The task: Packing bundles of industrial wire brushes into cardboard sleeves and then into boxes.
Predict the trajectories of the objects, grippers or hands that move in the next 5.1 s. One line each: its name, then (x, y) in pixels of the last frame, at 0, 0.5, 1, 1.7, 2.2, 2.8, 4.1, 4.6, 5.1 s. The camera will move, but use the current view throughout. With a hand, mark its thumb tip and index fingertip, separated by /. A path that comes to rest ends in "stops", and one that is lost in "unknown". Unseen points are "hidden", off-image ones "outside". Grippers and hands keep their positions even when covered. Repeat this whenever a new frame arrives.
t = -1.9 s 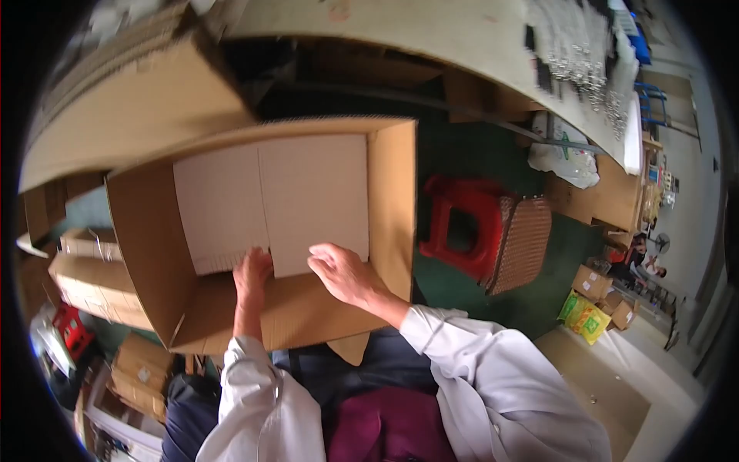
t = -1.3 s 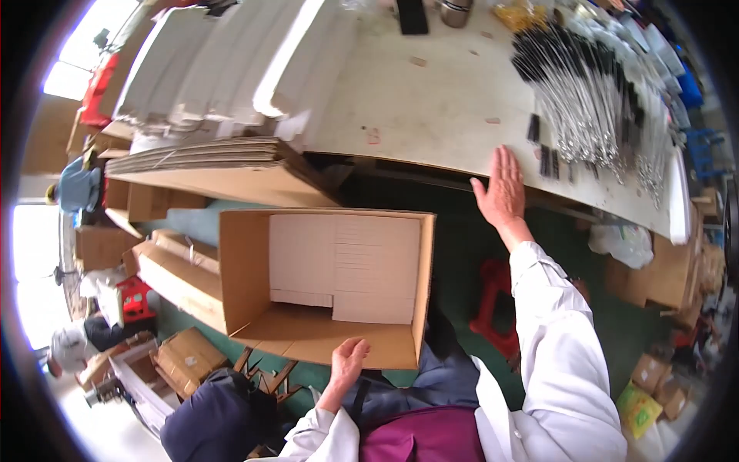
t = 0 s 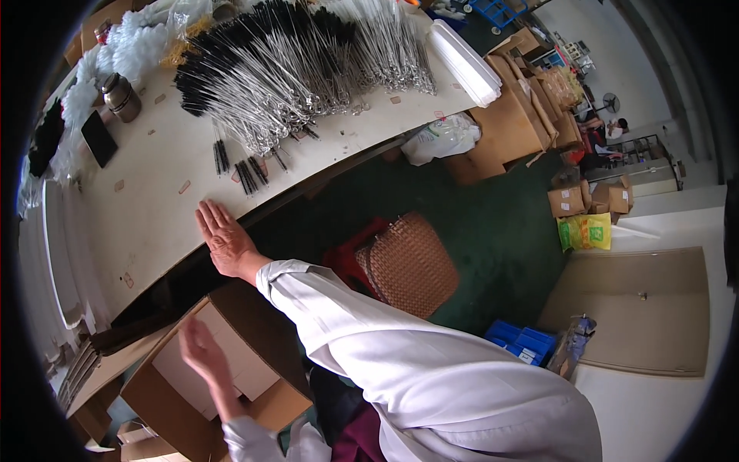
left hand: (196, 324)/(190, 316) (148, 238)/(142, 238) (156, 232)/(150, 233) (164, 243)/(155, 242) (169, 236)/(159, 234) unknown
right hand: (209, 242)/(198, 208) (213, 247)/(199, 212) (220, 246)/(206, 206) (214, 251)/(204, 210) (175, 197)/(169, 169) stops

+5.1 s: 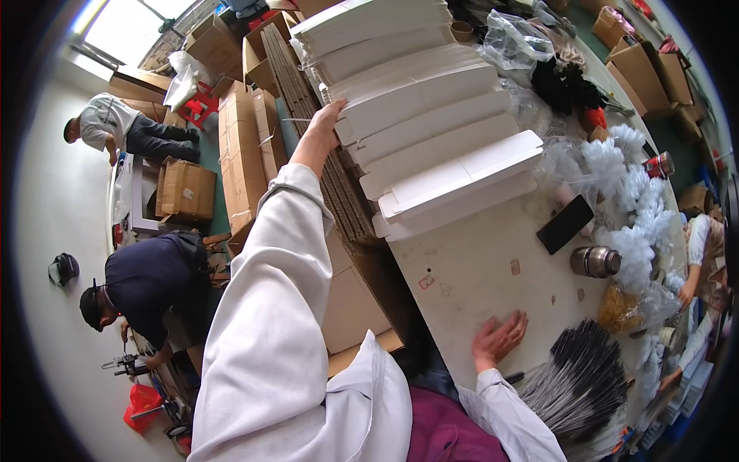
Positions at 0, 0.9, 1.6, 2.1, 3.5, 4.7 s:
bundle of flat white cardboard sleeves: (406, 76) (406, 76) (406, 76) (408, 72) (416, 67) (494, 297)
thin rubber band: hidden hidden hidden hidden (404, 66) (462, 304)
left hand: (345, 95)/(350, 103) (341, 93)/(345, 101) (368, 93)/(352, 99) (381, 109)/(353, 103) (396, 99)/(377, 71) (446, 337)/(447, 298)

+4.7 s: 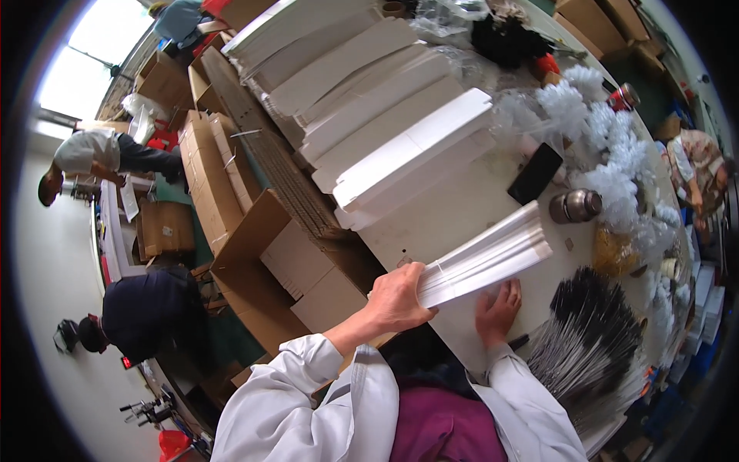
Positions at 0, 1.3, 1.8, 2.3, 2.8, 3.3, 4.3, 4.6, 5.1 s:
bundle of flat white cardboard sleeves: (476, 261) (452, 253) (444, 248) (444, 246) (446, 243) (444, 240) (439, 236) (436, 238) (520, 409)
thin rubber band: (442, 275) hidden hidden hidden hidden hidden hidden hidden (512, 437)
left hand: (434, 312)/(425, 273) (432, 297)/(421, 266) (427, 290)/(418, 260) (427, 289)/(417, 262) (429, 288)/(417, 259) (427, 287)/(414, 254) (432, 277)/(419, 248) (436, 284)/(419, 263) (492, 452)/(498, 433)
right hand: (486, 295)/(504, 280) (535, 424)/(535, 425) (538, 415)/(539, 419) (540, 415)/(540, 419) (541, 414)/(541, 418) (541, 415)/(541, 418) (540, 416)/(541, 420) (540, 412)/(543, 416) (533, 437)/(529, 426)

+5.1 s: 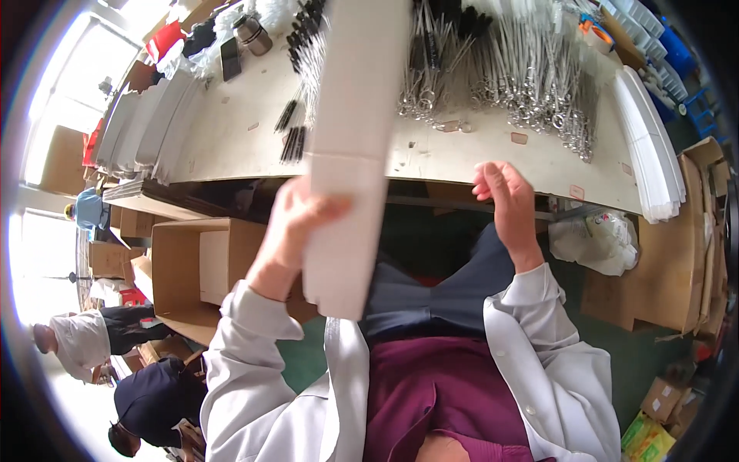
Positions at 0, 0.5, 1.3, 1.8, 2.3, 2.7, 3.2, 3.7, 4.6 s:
bundle of flat white cardboard sleeves: (352, 139) (475, 183) (515, 141) (461, 239) (470, 216) (462, 216) (447, 222) (433, 226) (433, 207)
thin rubber band: (346, 156) (465, 198) (458, 215) (453, 226) (471, 210) (468, 214) (387, 183) (318, 161) hidden
left hand: (335, 204)/(345, 186) (469, 236)/(459, 212) (453, 236)/(430, 169) (407, 224)/(433, 203) (411, 213)/(445, 187) (455, 230)/(451, 224) (414, 205)/(406, 202) (319, 150)/(311, 156) (240, 151)/(241, 157)
right hand: (492, 164)/(477, 170) (494, 196)/(482, 167) (564, 188)/(509, 183) (536, 225)/(492, 238) (485, 257)/(465, 218) (469, 259)/(471, 201) (468, 266)/(468, 210) (462, 273)/(462, 214) (465, 271)/(457, 215)

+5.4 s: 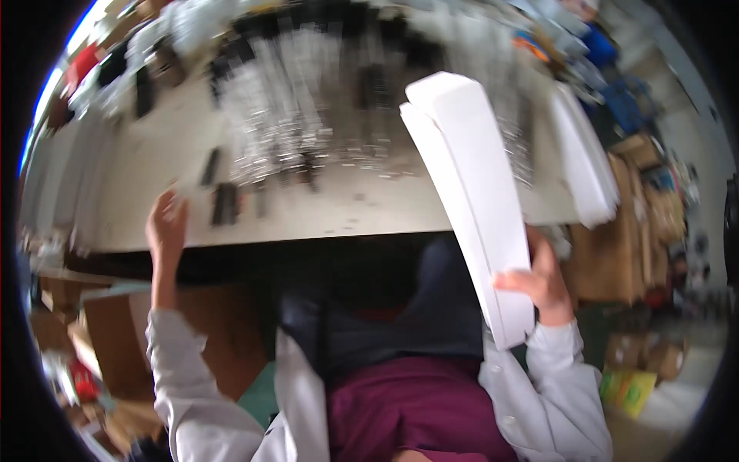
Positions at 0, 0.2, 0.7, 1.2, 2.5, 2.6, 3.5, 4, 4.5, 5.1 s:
bundle of flat white cardboard sleeves: (479, 208) (565, 219) (575, 214) (570, 192) (577, 202) (576, 203) (574, 200) (573, 192) (570, 184) (567, 182)
left hand: (186, 197)/(177, 187) (184, 191)/(178, 185) (180, 192)/(174, 186) (174, 193)/(169, 186) (174, 193)/(170, 185) (172, 195)/(167, 185) (545, 192)/(537, 169) (538, 192)/(524, 156) stops
right hand: (503, 279)/(498, 226) (559, 259)/(563, 222) (568, 226)/(595, 200) (564, 207)/(584, 176) (570, 220)/(593, 190) (570, 219)/(594, 189) (567, 214)/(592, 189) (565, 206)/(588, 182) (564, 193)/(585, 173) (558, 177)/(581, 156)

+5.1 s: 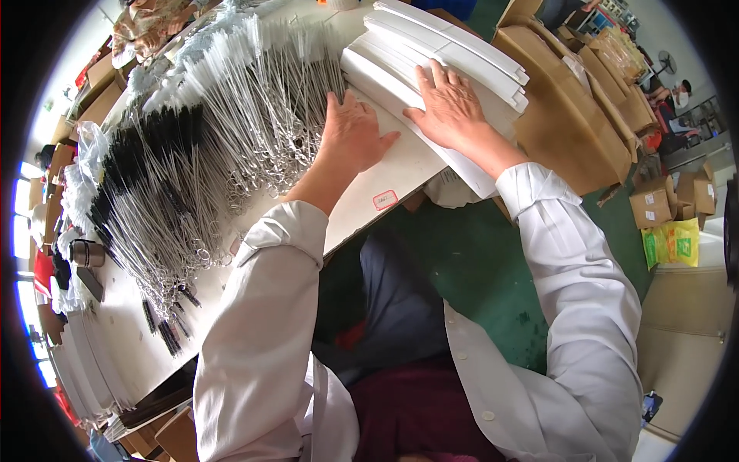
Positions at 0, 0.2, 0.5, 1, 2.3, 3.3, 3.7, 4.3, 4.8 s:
single white cardboard sleeve: hidden hidden hidden hidden (414, 118) (369, 137) (267, 313) (311, 340) (307, 344)
left hand: (393, 134)/(358, 109) (392, 135)/(356, 109) (394, 134)/(357, 109) (393, 134)/(365, 117) (342, 298)/(332, 280) (327, 335)/(308, 315) (306, 322)/(278, 286) (320, 357)/(308, 327) (327, 356)/(312, 324)
right hand: (406, 108)/(420, 63) (405, 111)/(419, 66) (404, 118)/(411, 68) (396, 122)/(397, 76) (459, 183)/(465, 143) (460, 215)/(476, 170) (362, 313)/(321, 281) (364, 332)/(330, 300) (353, 299)/(338, 266)

